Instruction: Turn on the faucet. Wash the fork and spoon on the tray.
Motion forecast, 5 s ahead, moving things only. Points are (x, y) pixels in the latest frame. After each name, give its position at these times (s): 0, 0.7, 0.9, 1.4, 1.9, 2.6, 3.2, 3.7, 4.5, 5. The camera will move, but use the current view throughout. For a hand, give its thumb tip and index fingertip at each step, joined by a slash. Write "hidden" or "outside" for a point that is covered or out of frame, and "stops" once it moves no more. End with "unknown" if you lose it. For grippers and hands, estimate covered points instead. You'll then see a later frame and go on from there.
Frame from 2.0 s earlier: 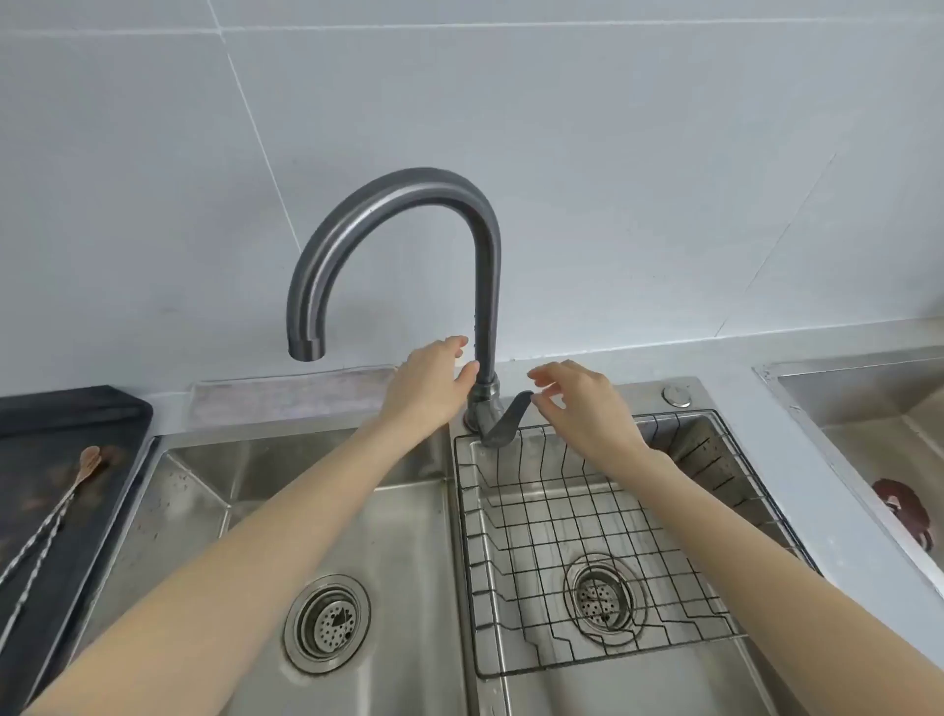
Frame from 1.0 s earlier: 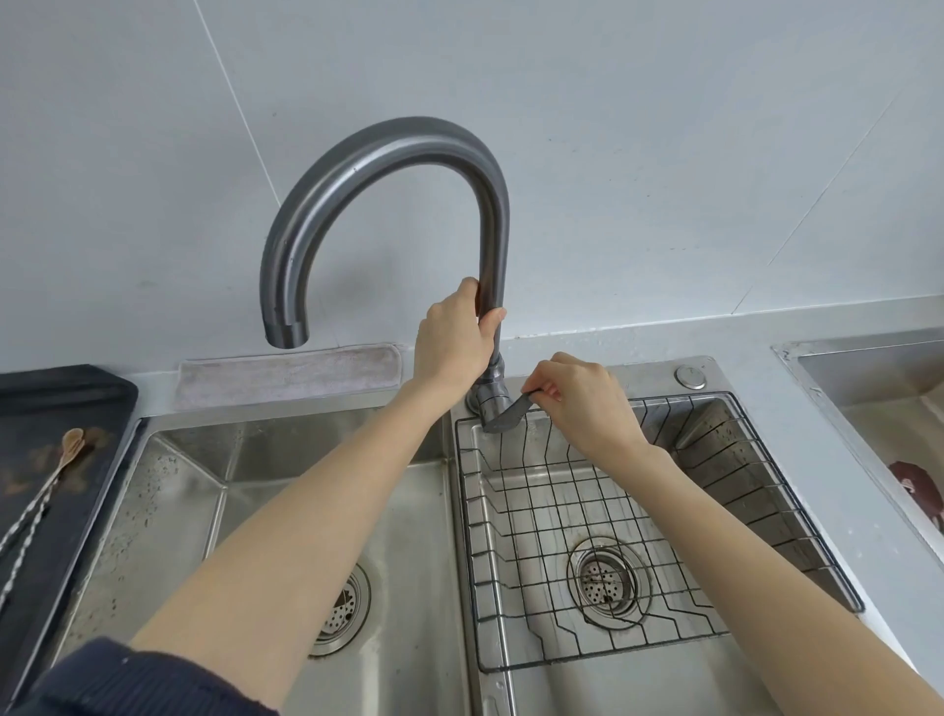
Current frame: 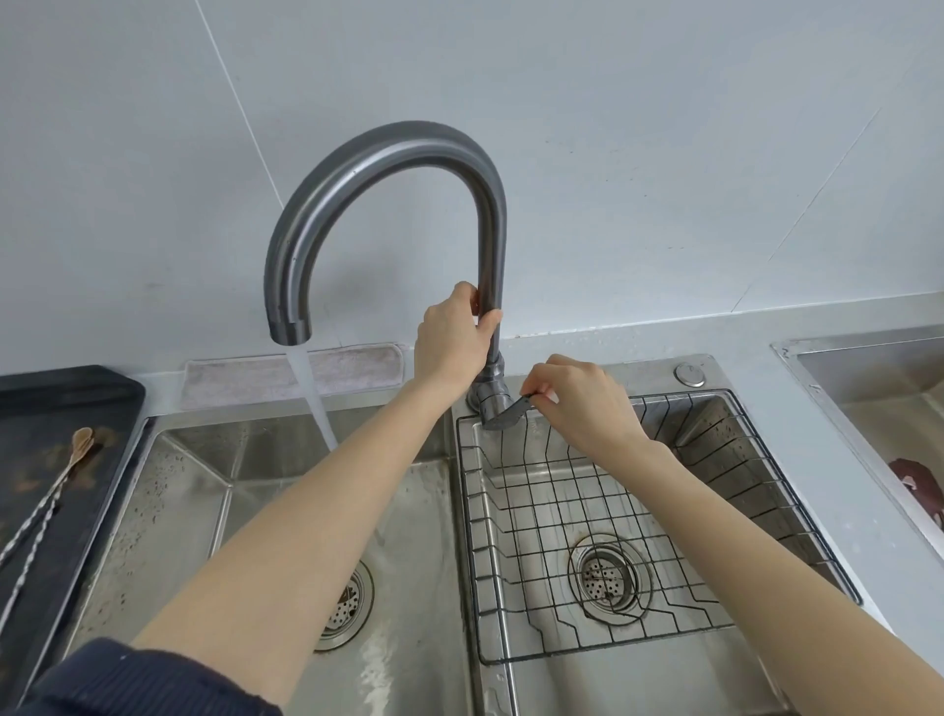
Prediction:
twisted metal bar spoon with fork end: (22, 530) (22, 530) (22, 530) (22, 530) (22, 530) (22, 530) (26, 553) (64, 532) (300, 504) (305, 534)
left hand: (495, 307)/(477, 302) (452, 488)/(432, 422) (403, 545)/(390, 476) (193, 603)/(194, 531) (8, 607)/(30, 555) outside outside outside (221, 625)/(226, 619) (224, 625)/(245, 622)
right hand: (535, 387)/(521, 390) (481, 496)/(483, 432) (440, 549)/(448, 478) (281, 612)/(301, 535) (129, 602)/(154, 551) outside outside outside (257, 491)/(248, 497) (303, 471)/(304, 464)

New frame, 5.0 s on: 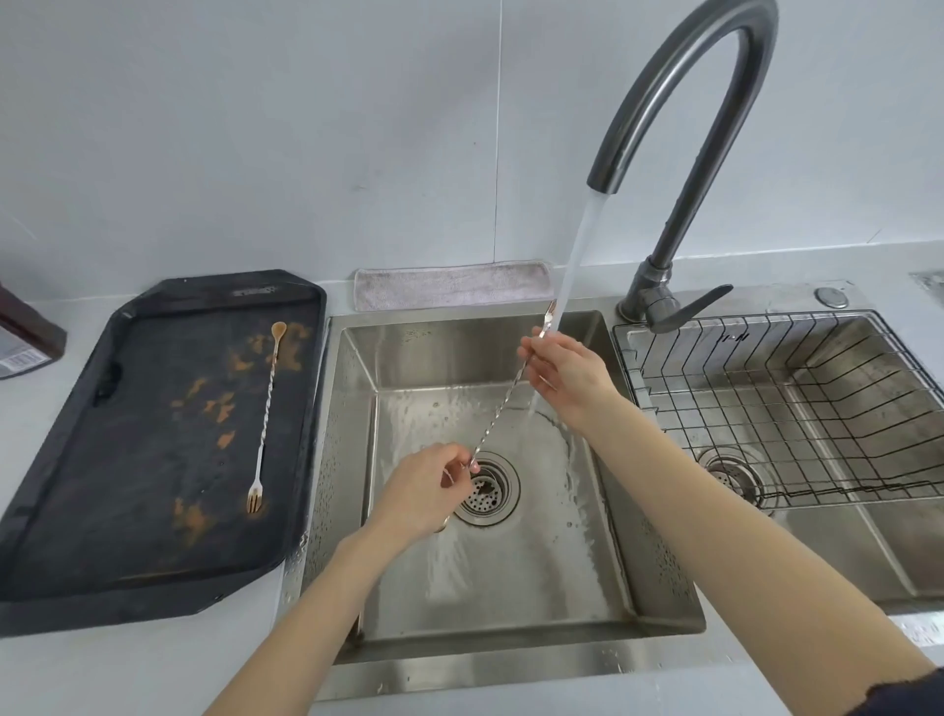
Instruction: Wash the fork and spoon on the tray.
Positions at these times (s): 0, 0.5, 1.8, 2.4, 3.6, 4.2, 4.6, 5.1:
twisted metal bar spoon with fork end: (500, 409) (509, 410) (578, 311) (580, 276) (598, 270) (547, 339) (558, 349) (582, 327)
left hand: (464, 463)/(475, 466) (469, 457)/(466, 463) (566, 374)/(565, 375) (574, 311)/(570, 327) (581, 323)/(584, 324) (524, 379)/(541, 383) (564, 348)/(562, 352) (563, 347)/(564, 338)
right hand: (527, 341)/(533, 334) (556, 338)/(564, 331) (581, 285)/(576, 273) (575, 275)/(572, 266) (580, 285)/(581, 282) (553, 285)/(543, 276) (563, 299)/(551, 295) (639, 292)/(630, 282)

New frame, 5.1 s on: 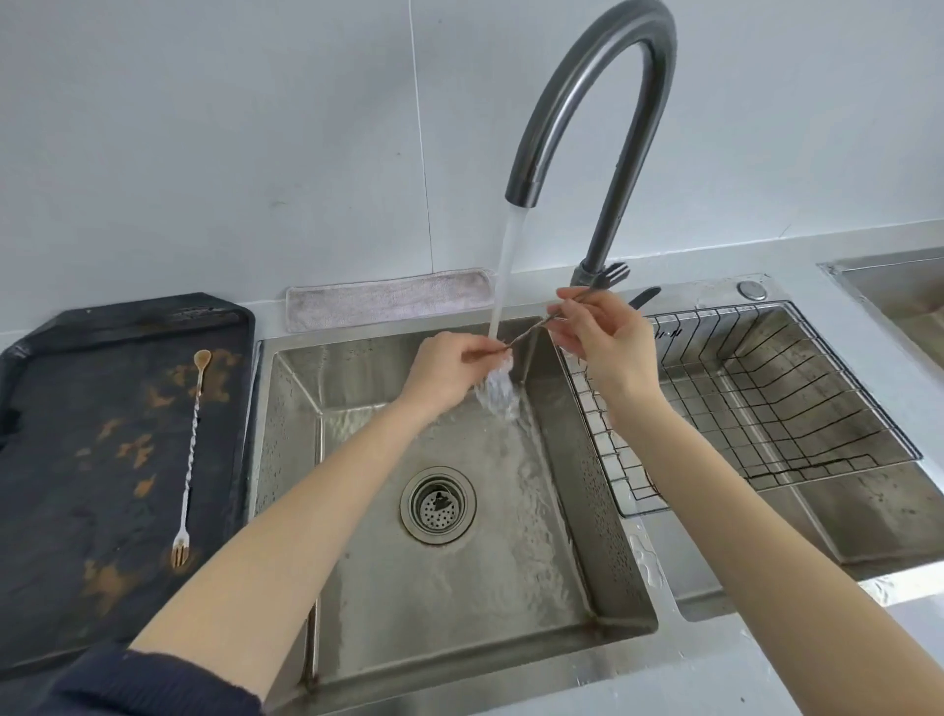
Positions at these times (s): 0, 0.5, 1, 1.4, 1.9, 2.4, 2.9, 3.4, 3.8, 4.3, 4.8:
twisted metal bar spoon with fork end: (519, 338) (494, 386) (487, 461) (485, 505) (480, 513) (481, 505) (477, 517) stops
twisted metal bar spoon with fork end: (190, 456) (190, 456) (190, 456) (190, 456) (190, 456) (190, 456) (190, 456) (190, 456) (190, 456) (189, 453) (235, 403)
left hand: (502, 359)/(504, 349) (428, 451)/(431, 462) (435, 529)/(432, 531) (442, 569)/(444, 566) (436, 574)/(436, 572) (422, 557)/(431, 551) (336, 457)/(341, 463) (195, 454)/(188, 445) (190, 474)/(174, 479) (180, 470)/(168, 476) (232, 426)/(231, 425)
right hand: (569, 302)/(559, 293) (530, 339)/(526, 334) (491, 443)/(492, 429) (483, 491)/(488, 473) (483, 506)/(482, 499) (475, 500)/(473, 493) (400, 455)/(397, 441) (248, 431)/(248, 435) (202, 450)/(214, 453) (181, 452)/(194, 469) (239, 387)/(232, 382)

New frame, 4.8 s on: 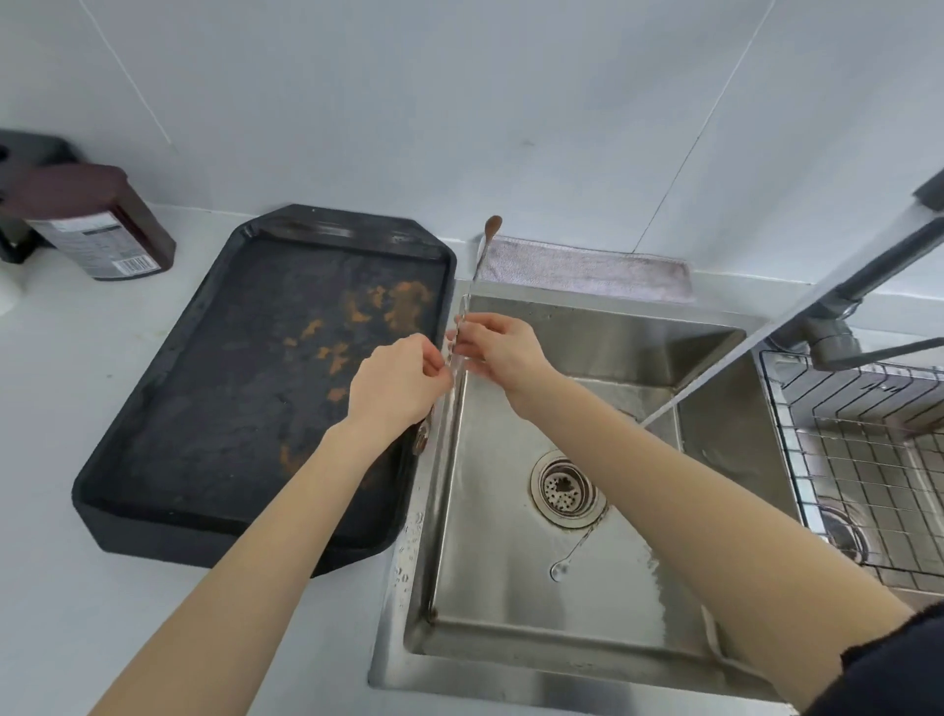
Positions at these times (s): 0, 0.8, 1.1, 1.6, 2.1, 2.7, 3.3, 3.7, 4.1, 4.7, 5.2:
twisted metal bar spoon with fork end: (456, 340) (671, 405) (691, 420) (688, 416) (714, 382) (688, 328) (674, 367) (723, 394) (741, 387) (697, 412) (630, 458)
left hand: (451, 362)/(446, 360) (650, 454)/(645, 450) (663, 465)/(656, 466) (658, 466)/(642, 469) (687, 417)/(674, 431) (707, 342)/(723, 343) (656, 374)/(666, 379) (728, 366)/(714, 364) (760, 339)/(751, 347) (706, 404)/(707, 400) (596, 479)/(597, 475)
right hand: (466, 326)/(457, 319) (701, 362)/(702, 353) (726, 359)/(732, 354) (743, 340)/(726, 318) (764, 306)/(775, 302) (768, 354)/(743, 345) (744, 333)/(733, 329) (760, 313)/(752, 327) (781, 307)/(783, 310) (749, 320)/(756, 324) (701, 419)/(699, 421)

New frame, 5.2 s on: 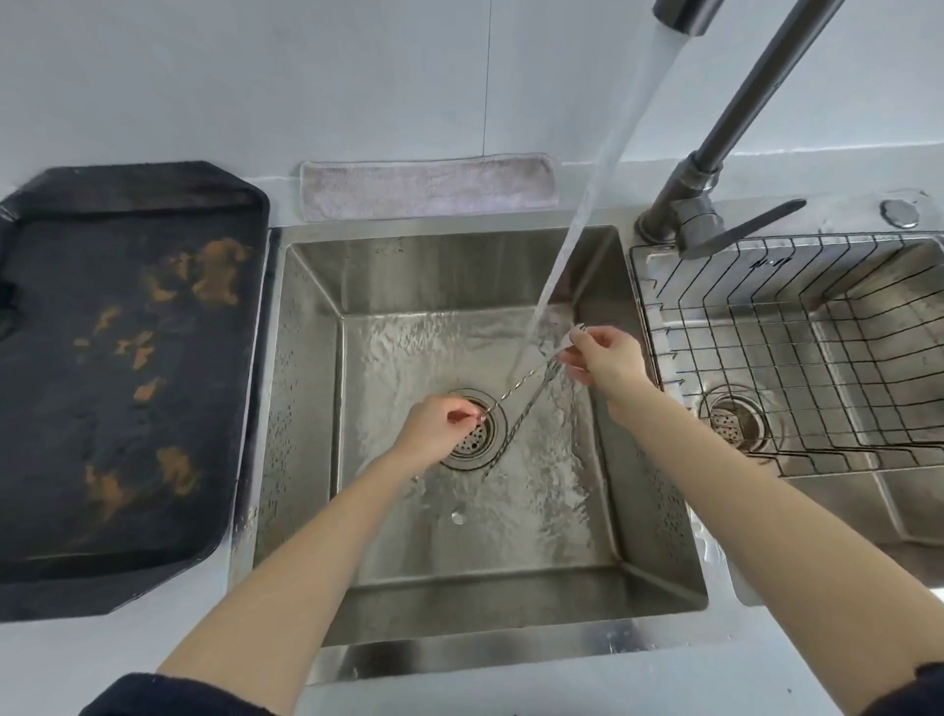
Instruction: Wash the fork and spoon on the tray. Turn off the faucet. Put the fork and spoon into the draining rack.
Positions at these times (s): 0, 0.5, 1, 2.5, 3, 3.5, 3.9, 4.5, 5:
twisted metal bar spoon with fork end: (509, 391) (495, 459) (490, 464) (473, 463) stops
left hand: (472, 422)/(478, 415) (449, 474)/(462, 468) (450, 479)/(465, 466) (689, 328)/(695, 272) (800, 150)/(786, 87) (828, 34)/(775, 27) (811, 28)/(769, 30) (753, 121)/(730, 86) (572, 317)/(559, 288)
right hand: (572, 337)/(571, 339) (560, 423)/(558, 422) (557, 430)/(557, 425) (742, 352)/(720, 310) (850, 225)/(825, 190) (792, 200)/(776, 205) (793, 176)/(775, 177) (786, 176)/(769, 158) (664, 297)/(632, 280)

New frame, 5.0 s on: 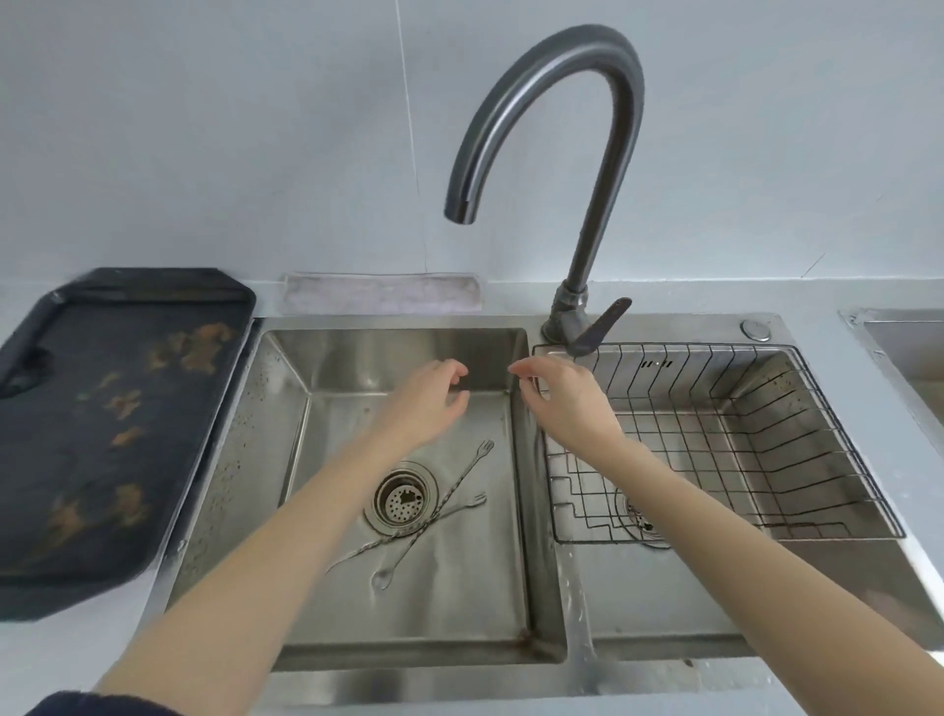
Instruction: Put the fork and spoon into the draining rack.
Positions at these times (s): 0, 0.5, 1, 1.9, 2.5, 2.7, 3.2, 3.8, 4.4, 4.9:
twisted metal bar spoon with fork end: (437, 509) (437, 509) (437, 509) (442, 513) (454, 503) (457, 489) (471, 469) (459, 436) (552, 368) (692, 387)
twisted metal bar spoon with fork end: (406, 533) (406, 533) (406, 533) (397, 546) (388, 539) (380, 537) (383, 505) (396, 444) (458, 414) (552, 389)
left hand: (462, 393)/(459, 372) (374, 471)/(377, 457) (377, 509)/(383, 504) (379, 531)/(381, 529) (363, 527)/(367, 526) (357, 526)/(361, 525) (352, 506)/(356, 506) (378, 471)/(376, 468) (440, 449)/(441, 450) (537, 425)/(540, 429)
right hand: (523, 380)/(505, 367) (442, 457)/(430, 446) (444, 484)/(440, 490) (452, 488)/(461, 490) (451, 484)/(453, 489) (454, 471)/(458, 473) (468, 455)/(472, 456) (460, 420)/(455, 416) (551, 366)/(549, 365) (692, 379)/(684, 378)

